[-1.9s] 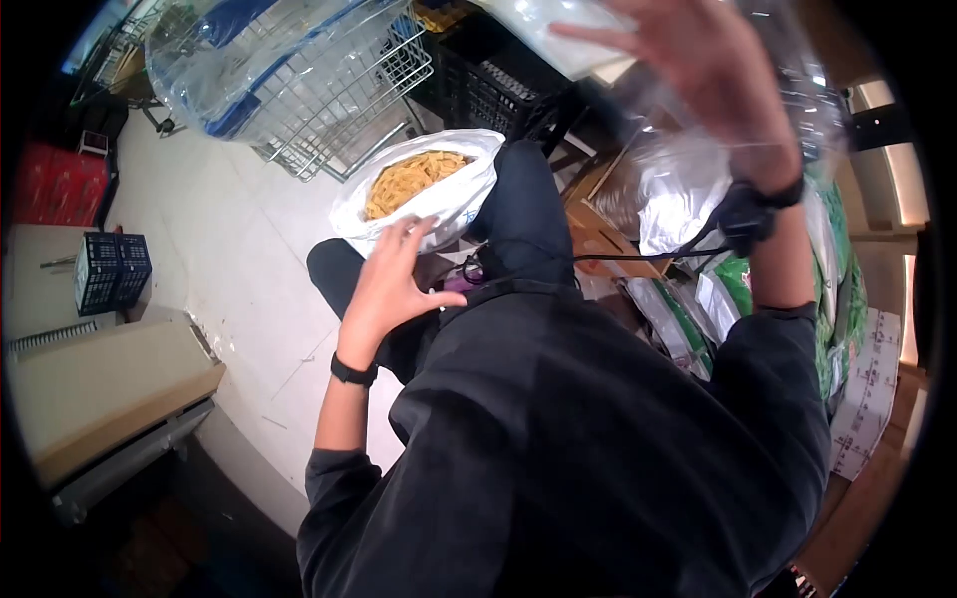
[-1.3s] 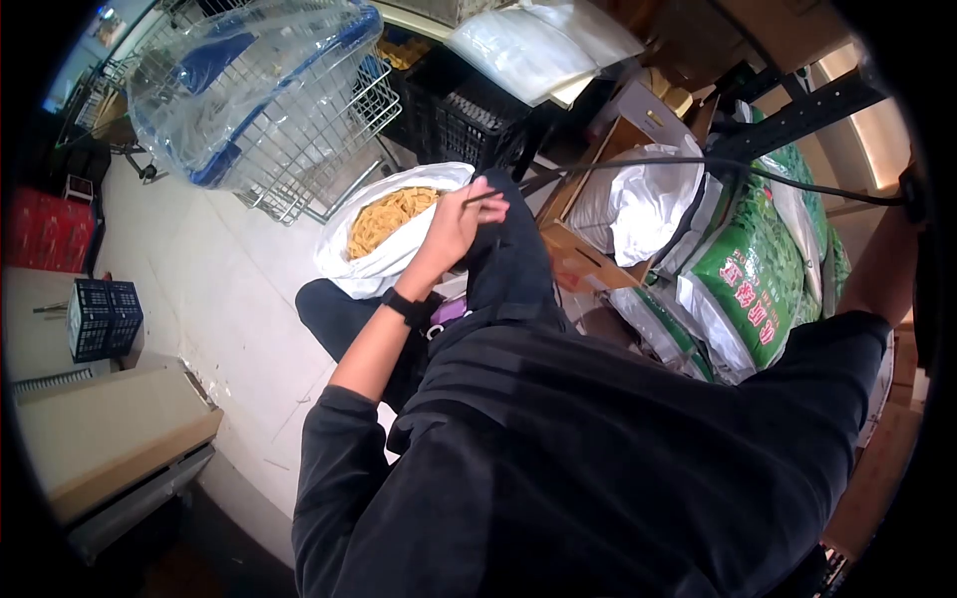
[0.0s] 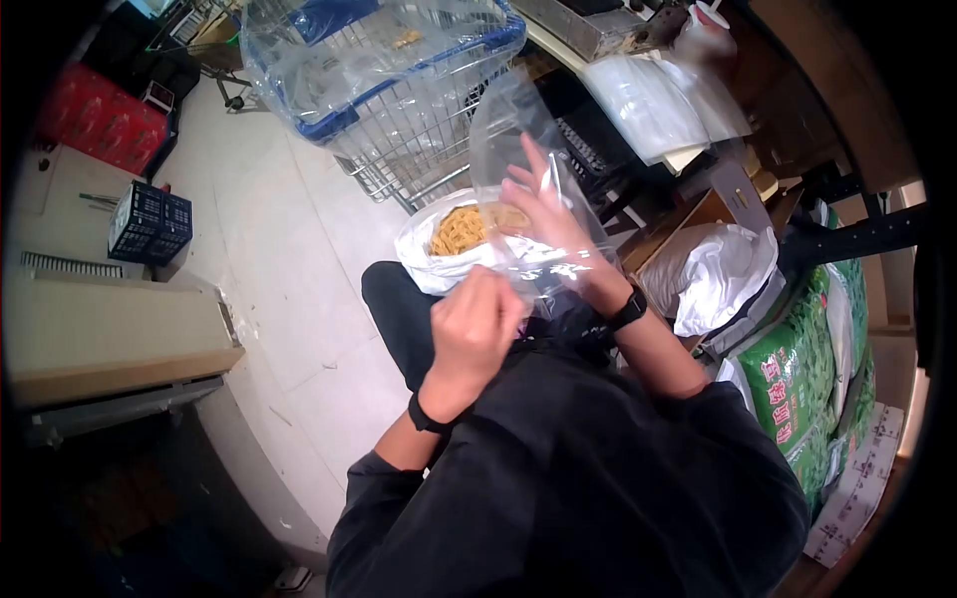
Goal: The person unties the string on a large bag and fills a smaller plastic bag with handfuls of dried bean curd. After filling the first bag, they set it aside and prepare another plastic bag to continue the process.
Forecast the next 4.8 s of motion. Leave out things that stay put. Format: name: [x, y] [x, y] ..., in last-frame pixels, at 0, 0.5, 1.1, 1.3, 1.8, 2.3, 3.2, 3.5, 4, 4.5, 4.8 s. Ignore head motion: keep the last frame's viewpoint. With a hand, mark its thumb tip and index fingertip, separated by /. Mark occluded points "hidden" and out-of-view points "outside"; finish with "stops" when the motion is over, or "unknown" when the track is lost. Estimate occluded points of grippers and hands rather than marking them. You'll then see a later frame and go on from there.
clear plastic bag: [535, 194] [525, 214] [542, 237] [533, 256] [535, 270] [528, 266] [518, 279] [506, 290] [510, 290] [502, 289] [496, 291]
left hand: [507, 277]/[503, 286] [518, 280]/[507, 290] [548, 333]/[538, 337] [499, 296]/[493, 284] [436, 234]/[429, 216] [430, 238]/[429, 246] [409, 225]/[409, 236] [404, 228]/[407, 244] [398, 237]/[406, 250] [384, 241]/[394, 255] [386, 244]/[393, 258]
right hand: [507, 175]/[526, 135] [507, 178]/[495, 177] [510, 165]/[506, 153] [498, 176]/[479, 168] [494, 219]/[447, 217] [493, 216]/[458, 216] [440, 268]/[419, 268] [435, 280]/[414, 281] [446, 270]/[416, 265] [451, 253]/[417, 235] [444, 263]/[412, 234]

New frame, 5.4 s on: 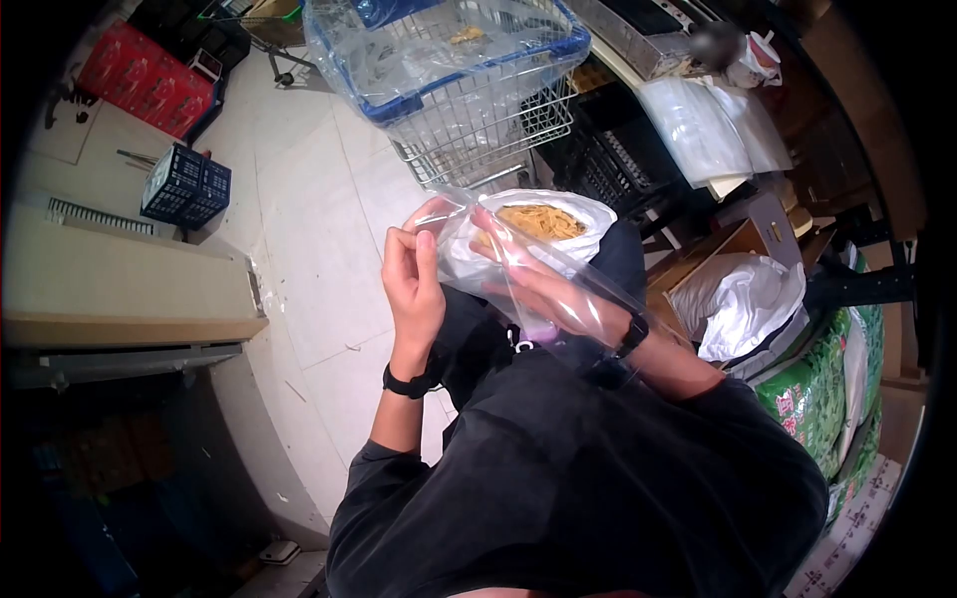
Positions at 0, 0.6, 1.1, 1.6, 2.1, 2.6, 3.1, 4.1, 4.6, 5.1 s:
clear plastic bag: [531, 281] [542, 299] [531, 303] [539, 303] [519, 269] [448, 263] [452, 268] [483, 281] [467, 284] [461, 285]
left hand: [425, 228]/[428, 244] [431, 233]/[434, 244] [440, 237]/[444, 246] [434, 240]/[441, 241] [437, 243]/[421, 220] [515, 338]/[548, 328] [413, 318]/[419, 313] [466, 323]/[453, 326] [448, 307]/[439, 310] [453, 306]/[448, 305]
right hand: [504, 262]/[481, 214] [486, 266]/[459, 232] [470, 290]/[450, 261] [471, 282]/[454, 238] [470, 261]/[474, 210] [425, 272]/[445, 240] [500, 290]/[450, 250] [534, 242]/[525, 234] [545, 296]/[538, 290] [549, 287]/[540, 280]

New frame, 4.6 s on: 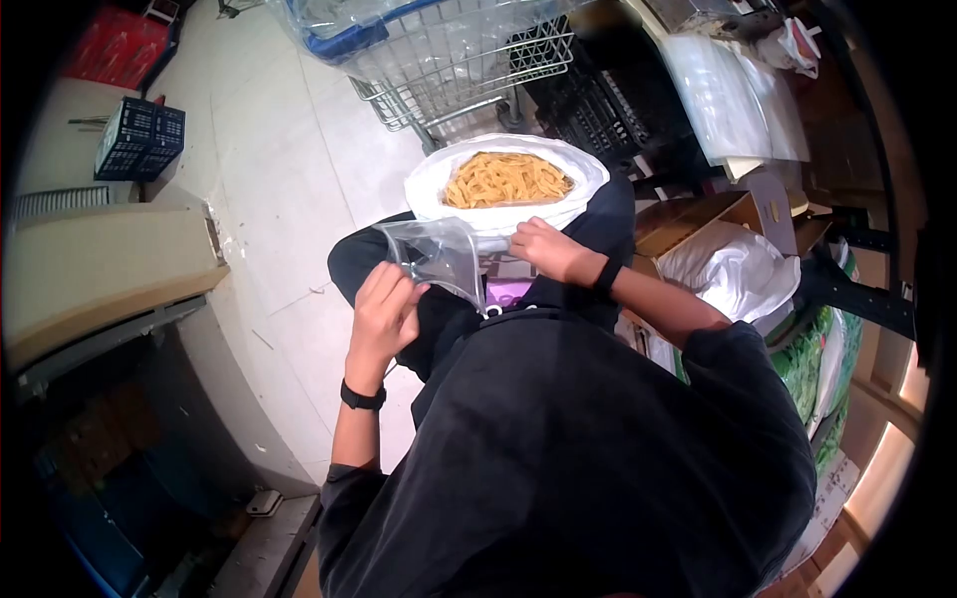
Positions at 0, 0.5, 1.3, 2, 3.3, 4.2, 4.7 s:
clear plastic bag: [438, 257] [431, 252] [449, 247] [446, 260] [442, 267] [455, 274] [454, 267]
left hand: [416, 284]/[405, 290] [422, 276]/[415, 277] [451, 255]/[439, 256] [440, 276]/[435, 273] [427, 313]/[441, 302] [426, 303]/[436, 299] [427, 287]/[432, 283]
right hand: [525, 256]/[517, 249] [531, 247]/[520, 239] [500, 222]/[472, 186] [514, 194]/[489, 180] [481, 274]/[460, 258] [513, 209]/[474, 193] [510, 201]/[482, 196]

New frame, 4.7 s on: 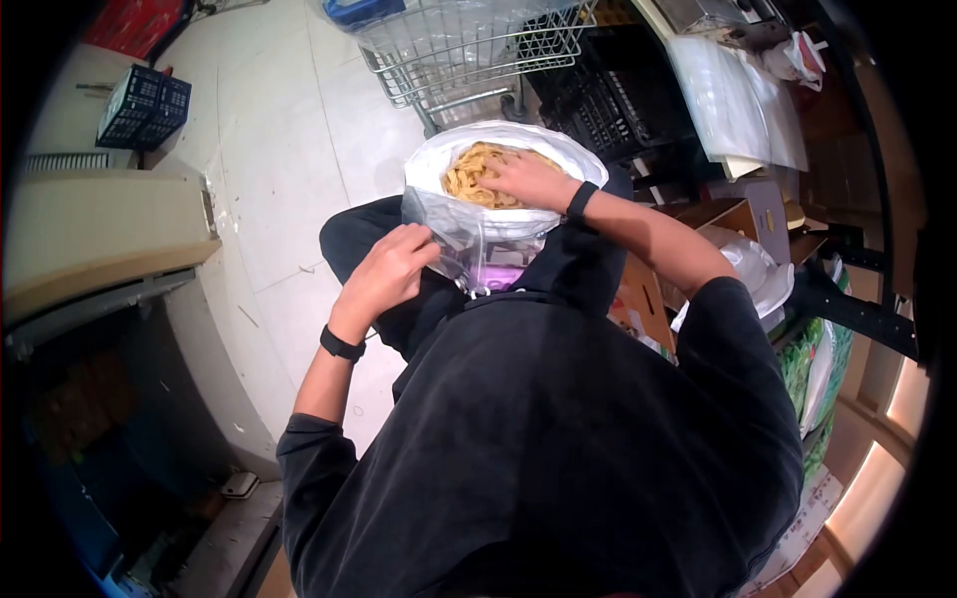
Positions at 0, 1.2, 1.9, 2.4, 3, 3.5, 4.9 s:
clear plastic bag: [449, 239] [475, 230] [488, 235] [478, 245] [443, 220] [405, 221] [476, 189]
handful of dried bean curd strips: hidden [522, 151] [487, 176] [473, 197] [440, 252] [413, 233] [476, 191]
left hand: [419, 258]/[425, 254] [459, 225]/[448, 219] [466, 222]/[461, 213] [467, 225]/[458, 216] [437, 227]/[423, 223] [389, 231]/[383, 227] [466, 203]/[469, 189]
right hand: [508, 184]/[481, 178] [521, 140]/[513, 128] [494, 182]/[489, 157] [491, 206]/[453, 171] [530, 160]/[527, 150] [526, 263]/[524, 265] unknown

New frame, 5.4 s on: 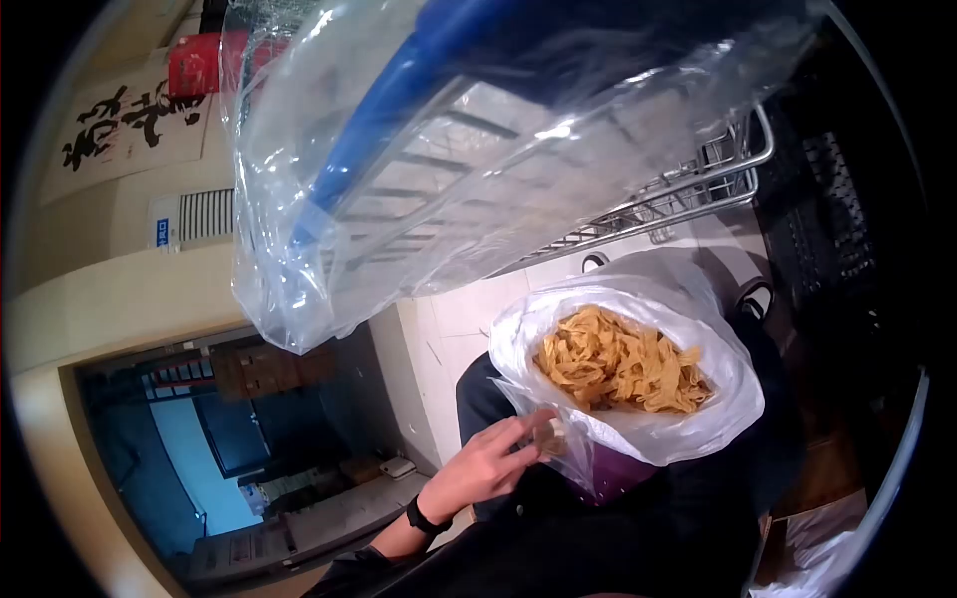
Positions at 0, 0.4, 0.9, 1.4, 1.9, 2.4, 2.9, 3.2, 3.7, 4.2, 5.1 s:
clear plastic bag: [550, 434] [553, 437] [552, 435] [538, 443] [480, 478] [461, 499] [467, 491] [467, 469] [482, 470] [482, 468] [493, 475]
handful of dried bean curd strips: [550, 438] [552, 440] [550, 436] [539, 444] [484, 485] [465, 511] hidden hidden hidden hidden hidden
left hand: [535, 456]/[531, 447] [535, 456]/[536, 446] [539, 454]/[536, 443] [512, 460]/[521, 455] [458, 486]/[456, 489] [452, 497]/[441, 500] [455, 489]/[445, 493] [451, 474]/[446, 479] [466, 474]/[468, 477] [472, 474]/[469, 477] [489, 474]/[474, 470]

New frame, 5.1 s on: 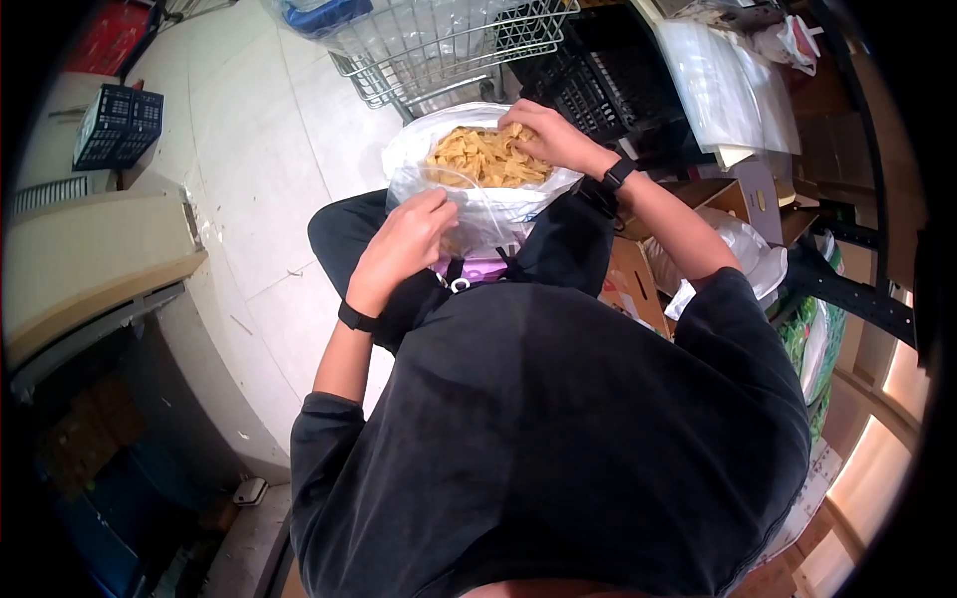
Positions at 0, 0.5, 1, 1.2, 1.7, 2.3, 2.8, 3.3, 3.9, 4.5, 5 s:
clear plastic bag: [461, 212] [468, 215] [472, 222] [470, 223] [473, 231] [465, 231] [462, 234] [444, 230] [445, 222] [442, 242] [446, 240]
handful of dried bean curd strips: [517, 138] [519, 127] [472, 154] [464, 165] [458, 174] [450, 181] [447, 179] hidden hidden [440, 244] [443, 245]
left hand: [452, 221]/[442, 217] [455, 213]/[445, 208] [454, 208]/[444, 201] [453, 208]/[444, 201] [458, 211]/[453, 201] [452, 217]/[449, 205] [453, 222]/[452, 208] [447, 233]/[431, 226] [439, 244]/[421, 241] [439, 267]/[423, 269] [444, 265]/[429, 266]
right hand: [514, 141]/[503, 126] [512, 121]/[507, 105] [471, 146]/[464, 125] [466, 167]/[455, 145] [464, 190]/[448, 159] [468, 195]/[437, 164] [458, 181]/[429, 172] [450, 206]/[431, 197] [482, 190]/[465, 180] [517, 184]/[504, 147] [508, 181]/[492, 154]

